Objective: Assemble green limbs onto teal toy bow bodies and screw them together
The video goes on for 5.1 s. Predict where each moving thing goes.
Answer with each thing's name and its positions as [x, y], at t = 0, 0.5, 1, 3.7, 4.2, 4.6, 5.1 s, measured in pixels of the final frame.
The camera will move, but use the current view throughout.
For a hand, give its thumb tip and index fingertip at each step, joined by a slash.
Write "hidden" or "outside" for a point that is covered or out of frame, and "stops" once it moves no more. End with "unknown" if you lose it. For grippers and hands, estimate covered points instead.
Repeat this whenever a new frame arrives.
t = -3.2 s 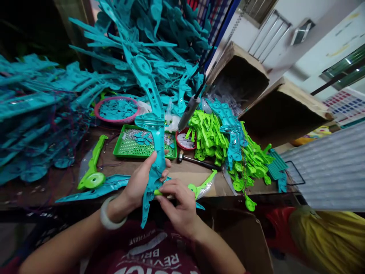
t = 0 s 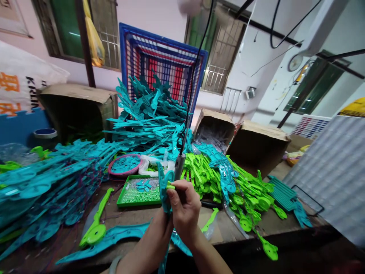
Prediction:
teal bow body cover half: [165, 198] [236, 265] [153, 225] [144, 204] [126, 218] [126, 228] [130, 235]
green limb with clear blade: [210, 222] [210, 222] [210, 222] [210, 222] [210, 222] [207, 226] [204, 231]
right hand: [171, 192]/[171, 190] outside/[320, 273] [159, 236]/[155, 217] [149, 208]/[150, 199] [130, 217]/[130, 206] [126, 235]/[131, 219] [141, 231]/[142, 210]

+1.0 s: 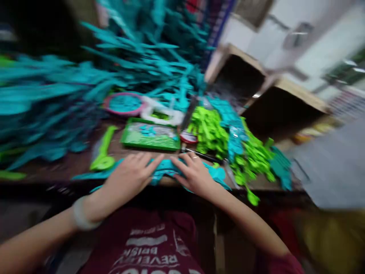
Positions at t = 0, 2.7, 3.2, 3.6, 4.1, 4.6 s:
teal bow body cover half: [165, 166] [156, 147] [138, 155] [139, 163] [143, 169] [143, 169]
left hand: [150, 172]/[163, 157] [150, 186]/[153, 199] [135, 179]/[145, 188] [140, 194]/[147, 197] [169, 200]/[178, 194] [177, 183]/[184, 168]
right hand: [171, 175]/[168, 160] [161, 151]/[162, 144] [142, 155]/[141, 146] [140, 168]/[143, 157] [153, 168]/[154, 152] [207, 190]/[203, 188]

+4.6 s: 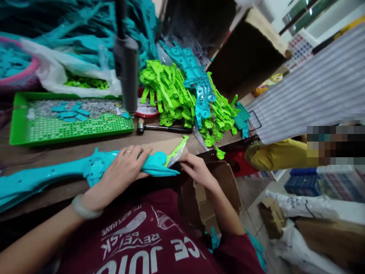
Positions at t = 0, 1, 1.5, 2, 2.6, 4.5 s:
teal bow body cover half: [86, 167] [100, 166] [103, 168] [100, 171] [97, 176] [96, 169]
green limb with clear blade: [177, 152] [175, 153] [173, 149] [172, 151] [167, 154] [170, 140]
left hand: [146, 166]/[150, 148] [152, 171]/[150, 148] [150, 171]/[157, 155] [148, 172]/[154, 155] [151, 177]/[159, 164] [32, 202]/[59, 190]
right hand: [180, 164]/[177, 163] [172, 165]/[169, 161] [172, 167]/[167, 164] [170, 178]/[169, 169] [174, 167]/[169, 163] [113, 192]/[98, 166]

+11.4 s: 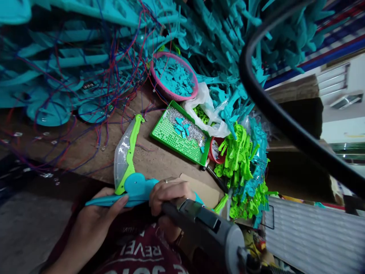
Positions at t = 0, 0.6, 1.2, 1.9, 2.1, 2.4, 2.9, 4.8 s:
teal bow body cover half: [148, 190] hidden hidden [182, 203] [175, 201] [166, 196] [174, 195] [172, 193]
green limb with clear blade: [222, 205] hidden hidden hidden hidden hidden [232, 208] [227, 203]
green limb with clear blade: [127, 155] hidden hidden [131, 163] [128, 160] [125, 156] [123, 149] [120, 147]
gray electric screwdriver: hidden [218, 131] [243, 143] outside [286, 239] [267, 213] [246, 184] [246, 189]

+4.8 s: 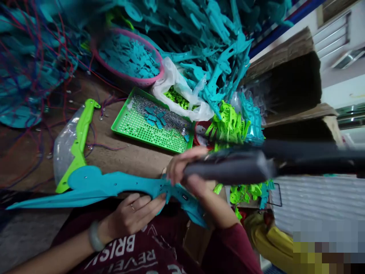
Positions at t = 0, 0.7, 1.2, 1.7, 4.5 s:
teal bow body cover half: [154, 186] [150, 183] [145, 181] [150, 180] hidden
green limb with clear blade: [218, 188] [215, 192] [213, 196] hidden hidden
gray electric screwdriver: [225, 167] [220, 130] [228, 259] [276, 248] [263, 175]
left hand: [151, 207]/[165, 202] [152, 201]/[167, 191] [153, 202]/[165, 193] [155, 203]/[167, 195] unknown
right hand: [193, 156]/[186, 138] [197, 124]/[198, 120] [159, 248]/[172, 212] [209, 224]/[210, 193] [246, 170]/[245, 166]

